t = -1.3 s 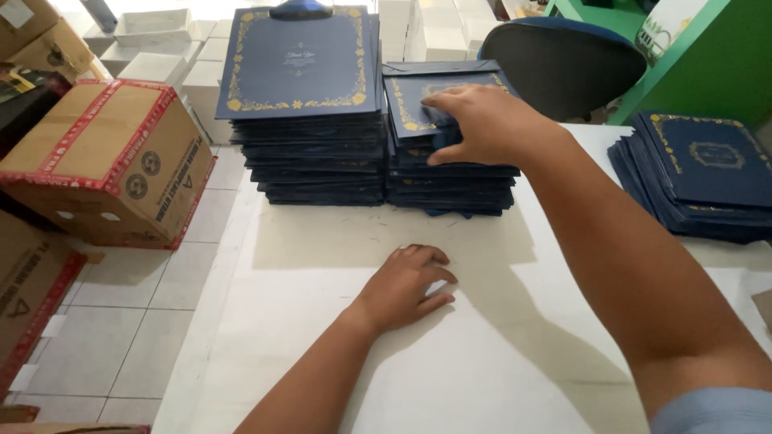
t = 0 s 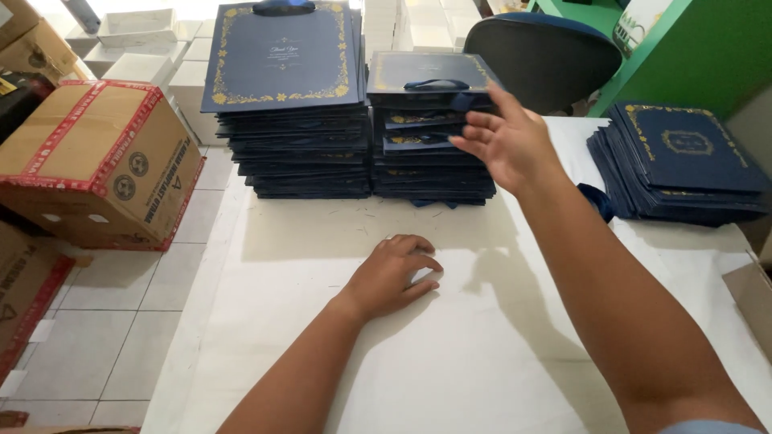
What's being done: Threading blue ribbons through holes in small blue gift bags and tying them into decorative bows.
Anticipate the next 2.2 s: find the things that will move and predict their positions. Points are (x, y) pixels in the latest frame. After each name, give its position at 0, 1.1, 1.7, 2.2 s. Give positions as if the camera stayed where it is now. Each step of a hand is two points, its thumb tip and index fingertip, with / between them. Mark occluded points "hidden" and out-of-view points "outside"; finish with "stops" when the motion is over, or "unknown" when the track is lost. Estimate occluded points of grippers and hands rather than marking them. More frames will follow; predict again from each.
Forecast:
small navy gift bag with gold border and blue ribbon: (432, 75) (433, 81) (442, 78) (459, 71)
left hand: (435, 285)/(439, 273) (432, 284)/(438, 272) (429, 175)/(431, 165) (412, 98)/(426, 106)
right hand: (491, 87)/(488, 97) (434, 57)/(426, 53) (499, 122)/(497, 86) (487, 143)/(484, 115)

